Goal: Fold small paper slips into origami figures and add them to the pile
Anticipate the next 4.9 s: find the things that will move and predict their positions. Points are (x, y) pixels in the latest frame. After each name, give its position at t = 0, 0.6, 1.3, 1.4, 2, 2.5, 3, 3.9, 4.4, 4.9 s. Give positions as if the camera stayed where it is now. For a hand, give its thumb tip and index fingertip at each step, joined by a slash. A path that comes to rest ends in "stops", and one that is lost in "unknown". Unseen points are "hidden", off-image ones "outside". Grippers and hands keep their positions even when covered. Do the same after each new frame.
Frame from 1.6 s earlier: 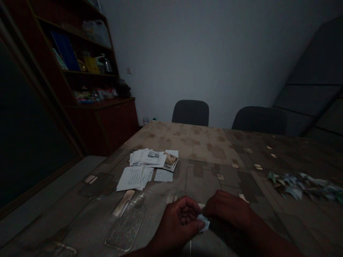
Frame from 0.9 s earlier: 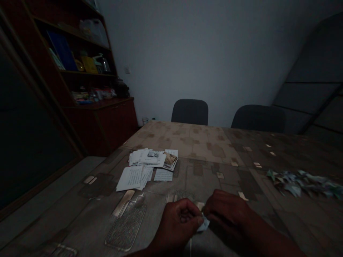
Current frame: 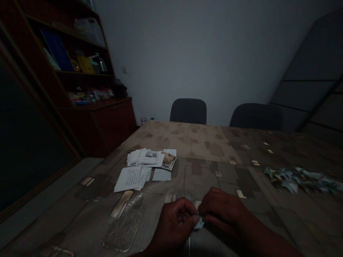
small folded paper origami piece: (199, 223) (201, 223) (201, 219) (199, 218) (198, 215) (199, 217) (196, 211) (194, 202) (203, 215) (204, 217)
left hand: (195, 220)/(197, 220) (199, 220)/(197, 221) (199, 217)/(194, 219) (198, 217)/(192, 219) (195, 212)/(192, 212) (197, 213)/(197, 211) (200, 209)/(191, 205) (197, 204)/(191, 196) (204, 222)/(197, 206) (206, 222)/(201, 218)
right hand: (203, 216)/(203, 223) (212, 217)/(207, 223) (211, 212)/(205, 213) (210, 213)/(203, 210) (205, 207)/(202, 205) (202, 208)/(203, 218) (202, 202)/(203, 212) (201, 205)/(200, 204) (201, 227)/(204, 226) (204, 222)/(206, 232)

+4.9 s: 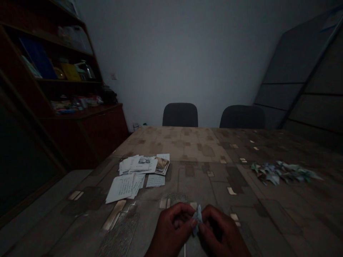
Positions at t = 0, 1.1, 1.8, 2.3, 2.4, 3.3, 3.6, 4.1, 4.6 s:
small folded paper origami piece: (198, 217) (193, 220) (193, 217) (194, 212) (194, 215) (192, 210) (192, 209) (194, 209) (195, 208)
left hand: (199, 221)/(195, 219) (196, 209)/(189, 218) (197, 210)/(190, 216) (195, 209)/(190, 212) (196, 210)/(189, 211) (194, 207)/(187, 205) (191, 205)/(184, 204) (191, 205)/(185, 206) (190, 200)/(186, 210)
right hand: (198, 222)/(200, 232) (195, 218)/(196, 230) (194, 217)/(200, 227) (196, 213)/(199, 224) (197, 215)/(198, 223) (195, 215)/(195, 230) (197, 213)/(201, 233) (200, 210)/(204, 229) (202, 207)/(202, 221)

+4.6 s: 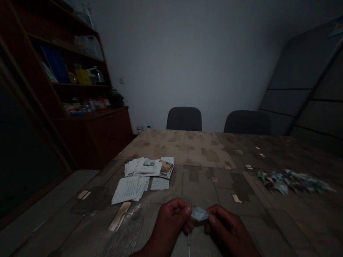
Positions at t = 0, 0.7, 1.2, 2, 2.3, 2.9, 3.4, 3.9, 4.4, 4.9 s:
small folded paper origami piece: (199, 213) (199, 213) (201, 213) (202, 217) (201, 213) (201, 219) (201, 220) (200, 222) stops
left hand: (195, 205)/(190, 215) (193, 202)/(189, 213) (193, 205)/(193, 209) (199, 213)/(194, 215) (197, 212)/(191, 208) (199, 219)/(195, 220) (199, 220)/(196, 221) (201, 225)/(198, 227) (201, 221)/(196, 223) (200, 225)/(201, 228)
right hand: (207, 214)/(207, 228) (207, 212)/(211, 225) (209, 211)/(213, 227) (208, 212)/(210, 227) (208, 214)/(211, 228) (205, 220)/(204, 227) (205, 222)/(204, 221) (202, 225)/(201, 233) (203, 225)/(200, 234) (202, 218)/(205, 229)

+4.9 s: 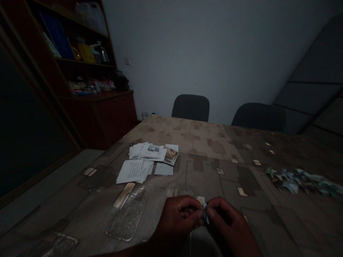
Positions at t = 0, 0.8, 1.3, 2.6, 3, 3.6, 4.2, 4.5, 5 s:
left hand: (203, 213)/(204, 216) (203, 213)/(203, 215) (204, 211)/(201, 212) (207, 213)/(203, 214) (205, 211)/(203, 214) (202, 205)/(200, 207) (202, 209)/(199, 209) (201, 201)/(197, 204) (200, 204)/(195, 194)
right hand: (206, 207)/(207, 217) (205, 212)/(206, 219) (207, 213)/(206, 219) (209, 215)/(208, 223) (207, 213)/(208, 221) (206, 213)/(203, 214) (206, 211)/(206, 213) (207, 210)/(205, 210) (210, 207)/(206, 208)

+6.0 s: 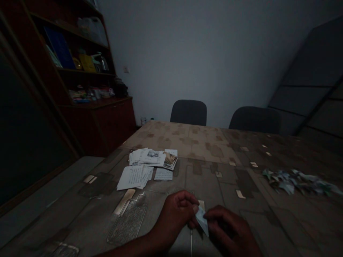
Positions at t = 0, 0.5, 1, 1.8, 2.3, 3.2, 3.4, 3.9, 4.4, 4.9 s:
small folded paper origami piece: (202, 220) (204, 216) (205, 212) (205, 211) (204, 213) (200, 217) (199, 214) (201, 218) (197, 211) (199, 215)
left hand: (201, 205)/(197, 206) (203, 204)/(199, 206) (201, 204)/(199, 204) (199, 213)/(199, 199) (204, 219)/(200, 199) (204, 207)/(196, 215) (202, 203)/(194, 212) (205, 210)/(196, 215) (196, 194)/(192, 206) (200, 200)/(195, 213)
right hand: (208, 222)/(205, 224) (213, 223)/(207, 220) (211, 223)/(205, 213) (209, 221)/(206, 211) (208, 221)/(207, 219) (204, 223)/(201, 233) (204, 222)/(200, 232) (205, 223)/(205, 237) (209, 216)/(207, 231) (202, 223)/(203, 233)

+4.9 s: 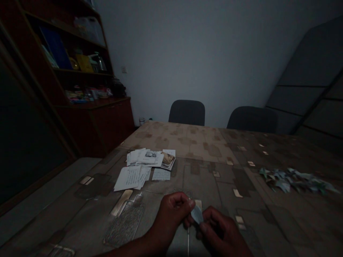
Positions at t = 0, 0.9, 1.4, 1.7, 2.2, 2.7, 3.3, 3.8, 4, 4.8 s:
small folded paper origami piece: (197, 214) (200, 211) (199, 209) (201, 216) (203, 213) stops
left hand: (197, 200)/(192, 213) (198, 202)/(199, 202) (200, 207)/(196, 206) (200, 214)/(199, 212) (202, 225)/(202, 211) (200, 224)/(203, 211) (203, 224)/(203, 217) (205, 221)/(201, 214) (206, 222)/(201, 214) (206, 222)/(201, 204)
right hand: (199, 222)/(200, 232) (205, 217)/(204, 234) (204, 218)/(201, 227) (204, 220)/(202, 215) (206, 218)/(205, 217) (206, 218)/(205, 220) (211, 222)/(207, 226) (209, 219)/(207, 222) (207, 217)/(206, 220) (209, 211)/(209, 216)

